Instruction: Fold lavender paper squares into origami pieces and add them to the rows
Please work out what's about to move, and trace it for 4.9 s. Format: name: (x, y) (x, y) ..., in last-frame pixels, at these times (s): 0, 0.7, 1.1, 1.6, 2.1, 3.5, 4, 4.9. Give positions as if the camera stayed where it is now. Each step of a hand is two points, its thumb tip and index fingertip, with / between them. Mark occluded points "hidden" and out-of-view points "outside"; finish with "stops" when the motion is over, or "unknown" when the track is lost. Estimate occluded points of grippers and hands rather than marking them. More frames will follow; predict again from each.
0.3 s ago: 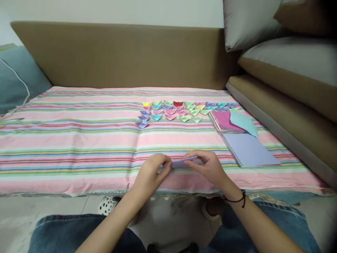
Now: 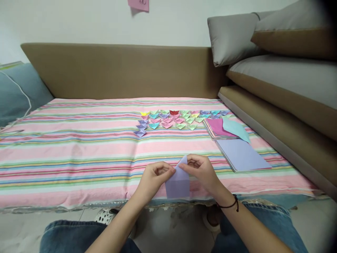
folded lavender paper sheet: (178, 181) (180, 186) (178, 172) (183, 151) (195, 153) (201, 163) (188, 158) (169, 192)
left hand: (177, 169)/(175, 173) (180, 172)/(178, 175) (173, 164)/(170, 164) (160, 157)/(155, 156) (171, 167)/(172, 164) (175, 168)/(170, 163) (164, 160)/(157, 155) (172, 167)/(169, 161)
right hand: (179, 165)/(181, 168) (178, 168)/(184, 175) (178, 172)/(176, 167) (191, 164)/(190, 145) (183, 162)/(184, 163) (180, 170)/(183, 166) (188, 161)/(188, 156) (173, 174)/(173, 167)

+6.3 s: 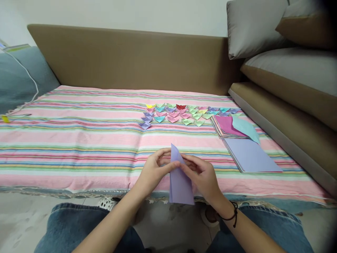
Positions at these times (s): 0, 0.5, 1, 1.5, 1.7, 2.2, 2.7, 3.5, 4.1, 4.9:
folded lavender paper sheet: (181, 179) (186, 186) (185, 185) (184, 187) (184, 191) (183, 182) (185, 189) (185, 186) (178, 179) (181, 184)
left hand: (180, 160)/(178, 151) (177, 158)/(176, 157) (172, 156)/(175, 153) (170, 159)/(173, 159) (169, 158)/(173, 159) (174, 162)/(172, 155) (180, 168)/(176, 156) (177, 163)/(166, 149) (181, 164)/(168, 147) (180, 164)/(166, 152)
right hand: (182, 165)/(179, 156) (184, 163)/(187, 170) (186, 167)/(179, 163) (185, 176)/(175, 170) (178, 185)/(176, 172) (180, 169)/(177, 167) (180, 170)/(181, 174) (180, 169)/(182, 174) (183, 166)/(184, 171) (181, 168)/(181, 172)

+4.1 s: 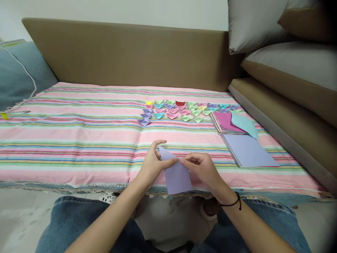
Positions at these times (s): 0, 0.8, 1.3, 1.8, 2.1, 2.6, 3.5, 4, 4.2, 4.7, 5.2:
folded lavender paper sheet: (176, 173) (179, 178) (161, 155) (180, 166) (184, 144) (172, 146) (173, 150) (174, 154) (175, 155) (174, 159) (174, 159)
left hand: (179, 158)/(166, 143) (178, 159)/(164, 147) (154, 140)/(142, 134) (157, 141)/(145, 132) (180, 160)/(180, 144) (167, 150)/(167, 143) (179, 166)/(177, 155) (178, 161)/(175, 158) (177, 161)/(174, 158) (175, 173)/(176, 169) (171, 172)/(174, 171)
right hand: (181, 161)/(182, 165) (179, 163)/(179, 166) (185, 157)/(184, 159) (186, 157)/(186, 161) (194, 153)/(189, 153) (199, 149)/(198, 131) (187, 156)/(189, 160) (185, 155)/(190, 158) (184, 156)/(188, 159) (183, 159)/(187, 163) (182, 163)/(186, 165)

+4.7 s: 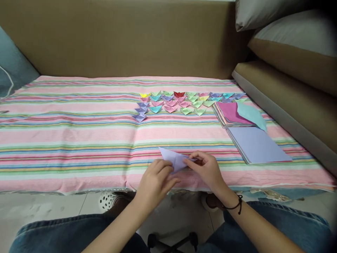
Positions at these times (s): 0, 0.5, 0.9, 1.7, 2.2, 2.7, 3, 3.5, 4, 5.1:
left hand: (176, 176)/(176, 171) (172, 173)/(175, 173) (169, 177)/(177, 168) (169, 186)/(177, 175) (172, 189)/(179, 173) (171, 188)/(179, 172) (171, 186)/(179, 172) (168, 183)/(178, 172) (168, 184)/(178, 173) (176, 170)/(183, 160)

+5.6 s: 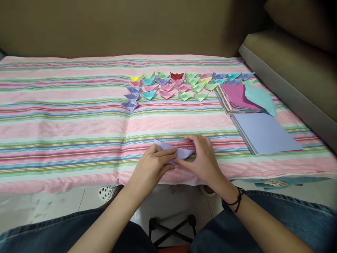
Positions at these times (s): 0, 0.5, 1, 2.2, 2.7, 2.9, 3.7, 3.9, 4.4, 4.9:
folded lavender paper sheet: (175, 152) (176, 154) (175, 153) (173, 154) (174, 154) (171, 156) (170, 177) (172, 182) (159, 167) (174, 159)
left hand: (174, 165)/(180, 153) (174, 165)/(180, 153) (173, 165)/(179, 155) (170, 182)/(175, 169) (172, 175)/(176, 168) (173, 172)/(175, 161) (170, 158)/(168, 161) (175, 164)/(174, 165) (154, 149)/(153, 151) (165, 153)/(161, 153)
right hand: (178, 157)/(185, 141) (195, 151)/(196, 141) (189, 169)/(180, 161) (189, 177)/(186, 160) (200, 162)/(196, 148) (186, 160)/(180, 160) (178, 160)/(178, 162) (175, 162)/(174, 167) (190, 156)/(190, 160) (177, 161)/(173, 154)

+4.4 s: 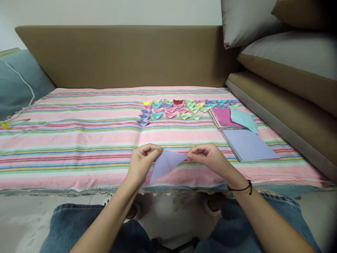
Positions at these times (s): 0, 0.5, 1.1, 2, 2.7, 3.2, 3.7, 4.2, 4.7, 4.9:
folded lavender paper sheet: (166, 162) (177, 158) (183, 164) (176, 181) (181, 155) (176, 154) (178, 154) (192, 158) (195, 163) (195, 162)
left hand: (163, 149)/(162, 152) (170, 152)/(168, 154) (180, 163)/(175, 168) (172, 154)/(170, 158) (174, 155)/(170, 154) (184, 162)/(174, 154) (179, 157)/(176, 149) (187, 166)/(185, 149) (182, 165)/(184, 157) (182, 164)/(184, 160)
right hand: (187, 156)/(187, 160) (178, 157)/(176, 155) (180, 162)/(182, 166) (175, 179)/(183, 184) (187, 150)/(180, 152) (183, 152)/(178, 154) (185, 152)/(180, 146) (186, 156)/(183, 149) (189, 153)/(183, 151) (188, 153)/(183, 152)

